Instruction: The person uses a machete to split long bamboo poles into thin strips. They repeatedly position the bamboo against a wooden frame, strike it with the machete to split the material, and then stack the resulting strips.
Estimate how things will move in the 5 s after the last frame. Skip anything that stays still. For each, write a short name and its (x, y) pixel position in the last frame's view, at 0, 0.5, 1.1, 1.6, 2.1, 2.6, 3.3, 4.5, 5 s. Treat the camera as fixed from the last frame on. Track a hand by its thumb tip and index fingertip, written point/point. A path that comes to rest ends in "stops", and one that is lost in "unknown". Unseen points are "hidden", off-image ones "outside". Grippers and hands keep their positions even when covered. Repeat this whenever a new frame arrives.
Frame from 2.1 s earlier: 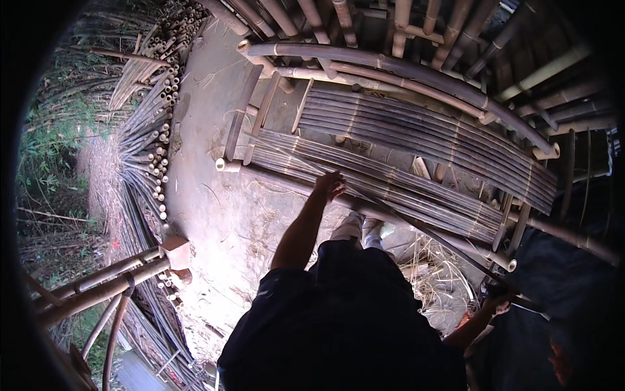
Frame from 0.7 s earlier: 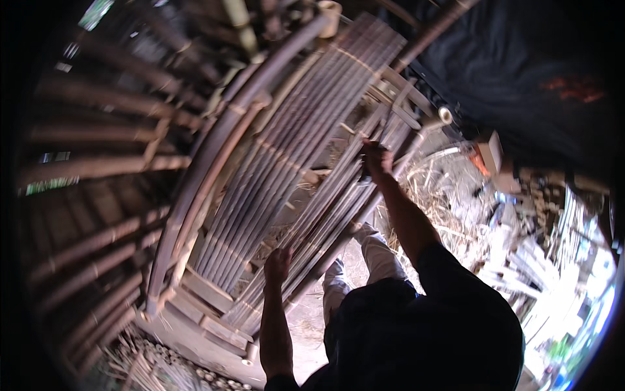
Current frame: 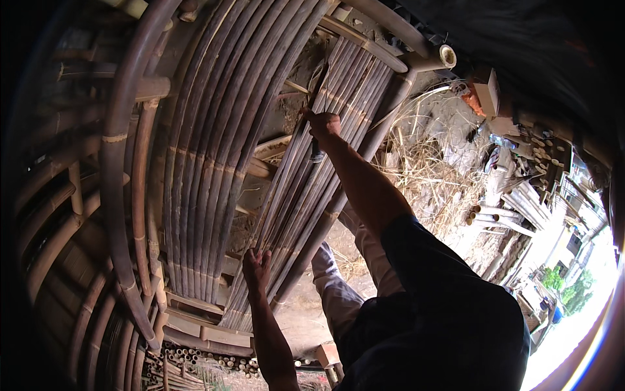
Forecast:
machete: (317, 103) (348, 114) (327, 86) (433, 224) hidden hidden (425, 285) (481, 349) outside
long dark-skinned bamboo strip: (287, 181) (292, 179) (292, 179) (274, 211) (263, 226) (273, 208) (280, 141) (439, 241) (195, 358)
left hand: (269, 251)/(257, 246) (271, 257)/(246, 252) (273, 246)/(246, 241) (247, 259)/(233, 262) (233, 292)/(222, 294) (236, 273)/(241, 272) (245, 265)/(243, 262) (328, 386)/(324, 378) unknown
right hand: (305, 111)/(314, 126) (337, 139)/(351, 120) (350, 97)/(326, 81) (446, 232)/(447, 213) (433, 248)/(441, 229) (420, 277)/(430, 259) (416, 297)/(427, 284) (458, 366)/(455, 350) outside/(388, 390)

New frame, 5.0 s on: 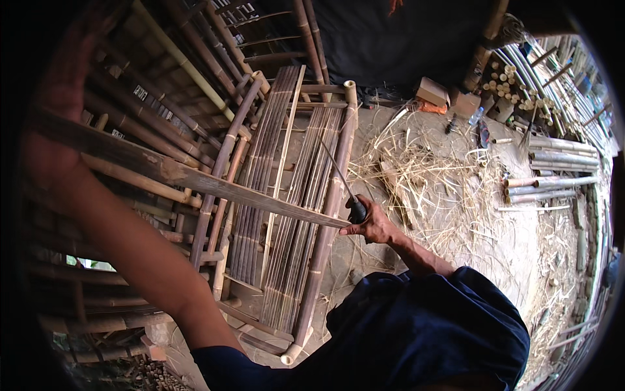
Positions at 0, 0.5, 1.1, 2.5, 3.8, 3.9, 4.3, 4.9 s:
machete: (342, 180) (455, 202) (527, 225) (604, 219) (549, 186) (548, 184) (542, 165) (491, 164)
long dark-skinned bamboo strip: (225, 190) (339, 170) (516, 154) (539, 180) (534, 154) (545, 162) (530, 134) (531, 143)
right hand: (344, 232)/(350, 205) (445, 221)/(457, 206) (516, 258)/(524, 241) (582, 263)/(602, 232) (542, 229)/(541, 221) (543, 223)/(541, 217) (537, 203)/(533, 203) (487, 192)/(486, 190)

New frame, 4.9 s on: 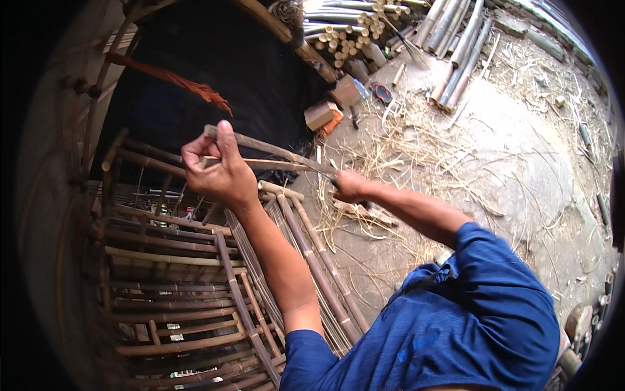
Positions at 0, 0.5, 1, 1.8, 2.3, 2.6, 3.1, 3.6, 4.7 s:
machete: (317, 172) (280, 197) (312, 201) (349, 216) (376, 242) (374, 250) (381, 250) (384, 250) (415, 231)
long dark-skinned bamboo strip: (278, 152) (213, 186) (262, 184) (290, 180) (293, 230) (294, 265) (299, 281) (306, 272) (307, 235)
left hand: (226, 121)/(215, 138) (208, 183)/(198, 179) (258, 176)/(251, 182) (270, 161)/(260, 170) (307, 248)/(292, 240) (316, 256)/(312, 260) (300, 278)/(300, 282) (288, 283)/(294, 289) (279, 245)/(283, 253)
right hand: (336, 193)/(340, 189) (324, 215)/(324, 203) (350, 212)/(351, 207) (379, 222)/(382, 220) (394, 248)/(394, 248) (391, 257)/(395, 256) (394, 251)/(395, 250) (395, 252)/(397, 250) (417, 240)/(421, 236)

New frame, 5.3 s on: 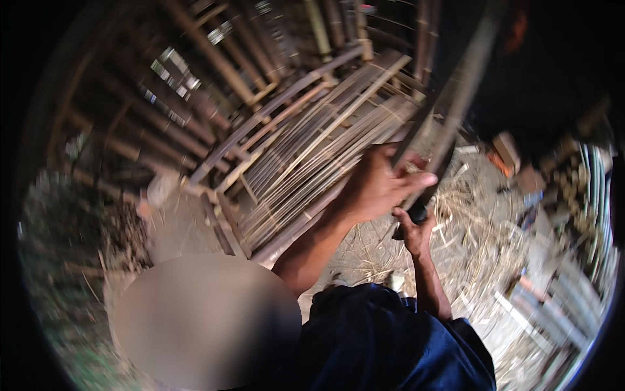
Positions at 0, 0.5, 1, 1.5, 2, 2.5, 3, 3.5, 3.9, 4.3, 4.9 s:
machete: (430, 186) (428, 175) (393, 127) (401, 108) (357, 99) (346, 93) (357, 76) (385, 78) (416, 61) (453, 86) (326, 87)
long dark-skinned bamboo strip: (451, 132) (404, 185) (410, 108) (351, 116) (338, 104) (332, 102) (331, 94) (346, 102) (357, 103) (350, 87) (339, 75)
thin pale bamboo strip: (415, 127) (321, 77) (350, 57) (319, 100) stops
left hand: (427, 178)/(417, 168) (320, 112)/(311, 117) (347, 76)/(328, 59) (343, 125)/(343, 138) (328, 119)/(334, 122) (328, 116)/(330, 116) (309, 124)/(312, 120) (280, 155)/(289, 141) (268, 170)/(277, 155) (293, 144)/(299, 146) (340, 89)/(340, 86)
right hand: (396, 208)/(407, 202) (441, 145)/(434, 148) (408, 106)/(401, 114) (384, 116)/(393, 125) (356, 111)/(368, 122) (345, 107)/(360, 116) (363, 86)/(372, 97) (386, 85)/(401, 94) (418, 64)/(429, 83) (454, 83)/(448, 96) (337, 95)/(353, 101)

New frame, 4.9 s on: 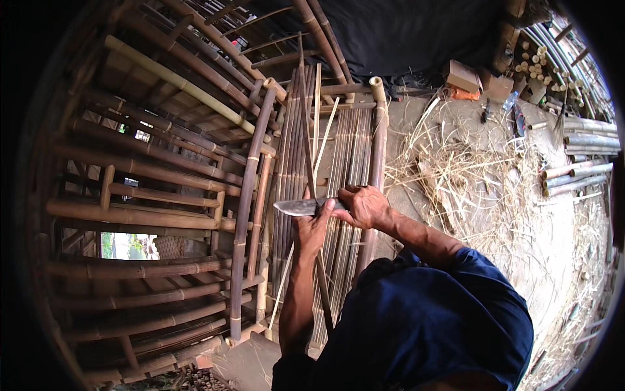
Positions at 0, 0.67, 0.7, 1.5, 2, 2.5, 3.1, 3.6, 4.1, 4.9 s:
machete: (308, 207) (342, 108) (340, 118) (376, 68) (450, 126) (435, 189) (317, 209) (388, 82) (435, 48) (306, 200)
long dark-skinned bamboo strip: (311, 181) (331, 186) (333, 188) (356, 186) (368, 185) (360, 185) (327, 182) (363, 189) (381, 191) (313, 186)
left hand: (331, 205)/(321, 191) (337, 300)/(320, 270) (336, 302)/(320, 272) (332, 331)/(318, 300) (334, 321)/(325, 297) (333, 292)/(329, 278) (336, 208)/(334, 196) (330, 311)/(327, 293) (321, 335)/(324, 322) (330, 210)/(313, 192)
right hand: (333, 213)/(347, 196) (359, 120)/(374, 132) (357, 125)/(372, 136) (392, 85)/(405, 87) (443, 115)/(444, 109) (427, 181)/(431, 169) (343, 211)/(357, 201) (400, 93)/(416, 108) (436, 62)/(446, 80) (331, 205)/(345, 197)

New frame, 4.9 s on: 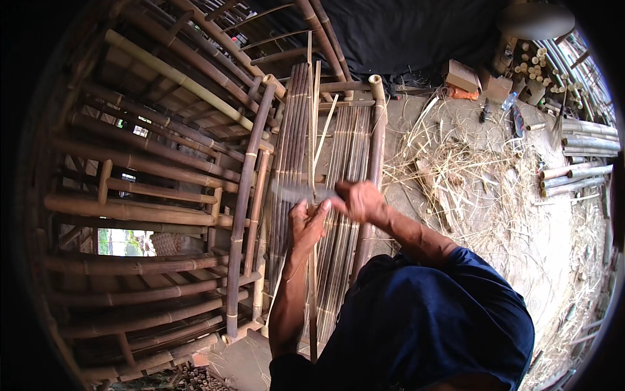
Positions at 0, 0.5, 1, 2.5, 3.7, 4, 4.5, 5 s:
machete: (305, 195) (342, 97) (334, 182) (329, 217) (412, 159) (419, 182) (371, 183) (389, 103)
long dark-skinned bamboo strip: (311, 181) (324, 184) (327, 168) (334, 183) (354, 191) (355, 182) (361, 174) (356, 194)
left hand: (329, 205)/(311, 186) (321, 298)/(312, 271) (312, 251)/(325, 251) (315, 267)/(319, 266) (328, 288)/(327, 282) (334, 283)/(334, 279) (342, 276)/(341, 274) (346, 301)/(346, 295)
right hand: (330, 200)/(344, 192) (362, 109)/(381, 114) (357, 182)/(363, 155) (354, 203)/(375, 198) (407, 158)/(404, 178) (405, 187)/(409, 194) (390, 183)/(396, 176) (401, 117)/(410, 130)

